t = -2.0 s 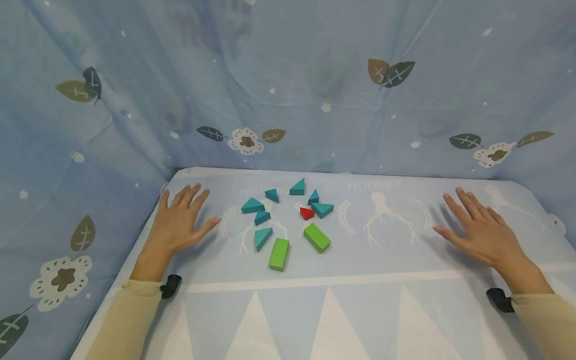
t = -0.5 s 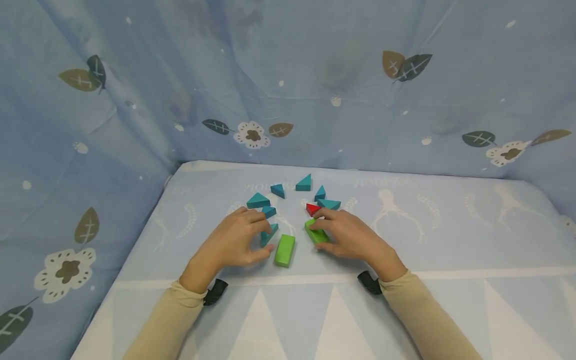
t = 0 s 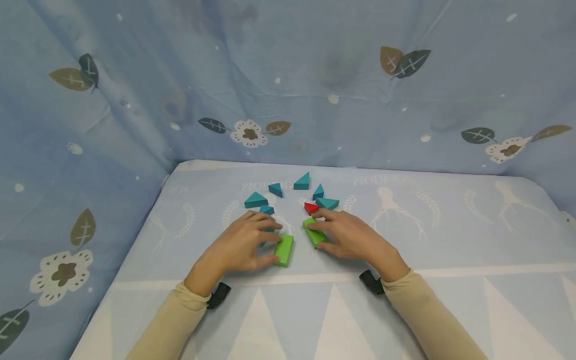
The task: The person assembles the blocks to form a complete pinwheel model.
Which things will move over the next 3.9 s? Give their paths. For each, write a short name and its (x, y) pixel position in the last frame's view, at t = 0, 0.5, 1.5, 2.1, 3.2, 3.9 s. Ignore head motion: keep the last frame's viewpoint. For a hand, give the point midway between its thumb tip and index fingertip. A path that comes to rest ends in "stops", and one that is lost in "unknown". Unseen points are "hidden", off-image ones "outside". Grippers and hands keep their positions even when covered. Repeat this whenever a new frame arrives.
green rectangular block: (284, 250) (284, 250) (287, 253) (291, 254) stops
green rectangular block: (315, 233) (311, 233) (304, 229) (298, 226) stops
left hand: (277, 251) (279, 254) (280, 258) (284, 261) stops

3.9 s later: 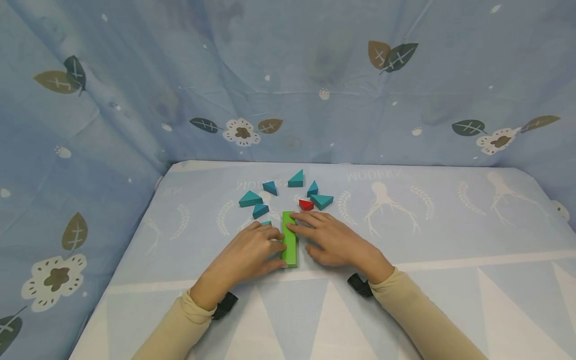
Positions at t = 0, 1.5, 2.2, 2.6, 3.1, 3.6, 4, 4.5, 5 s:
small red triangular block: (306, 205) (306, 205) (306, 205) (306, 205) (304, 203) (305, 205) (303, 204) (296, 201) (293, 201)
right hand: (295, 237) (295, 237) (295, 236) (295, 236) (299, 226) (310, 216) (308, 215) (299, 211) (296, 210)

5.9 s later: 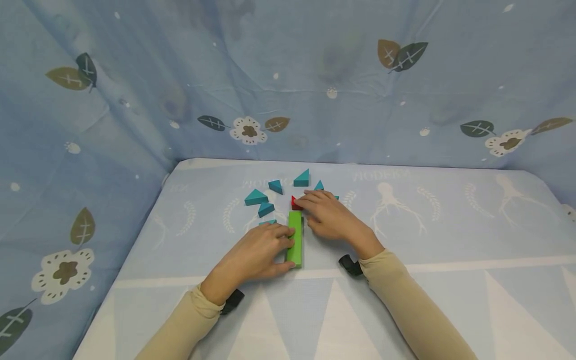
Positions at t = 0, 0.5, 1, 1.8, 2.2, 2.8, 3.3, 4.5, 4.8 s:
large teal triangular block: (335, 197) (335, 197) (335, 197) (335, 197) (335, 197) (335, 197) (325, 201) (310, 203) (306, 203)
right hand: (300, 210) (295, 212) (293, 212) (294, 215) (294, 216) (295, 214) (326, 203) (310, 208) (307, 215)

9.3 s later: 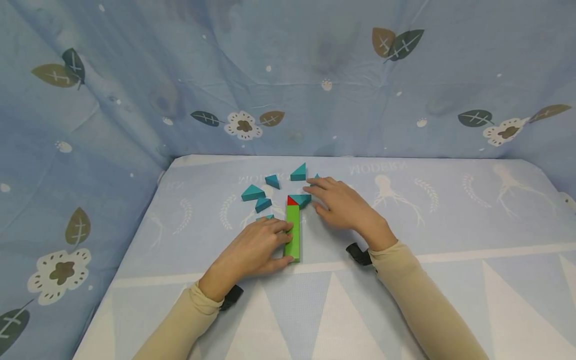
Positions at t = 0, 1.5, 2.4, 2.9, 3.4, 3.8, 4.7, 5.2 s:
small teal triangular block: (317, 178) (310, 186) (304, 187) (302, 187) (300, 188) (298, 188) (296, 191) (294, 192)

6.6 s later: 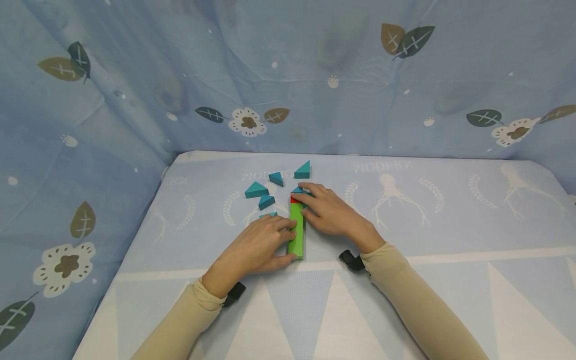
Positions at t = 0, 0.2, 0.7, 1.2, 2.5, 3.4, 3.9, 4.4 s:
large teal triangular block: (303, 171) (303, 171) (303, 171) (301, 172) (297, 177) (296, 179) stops

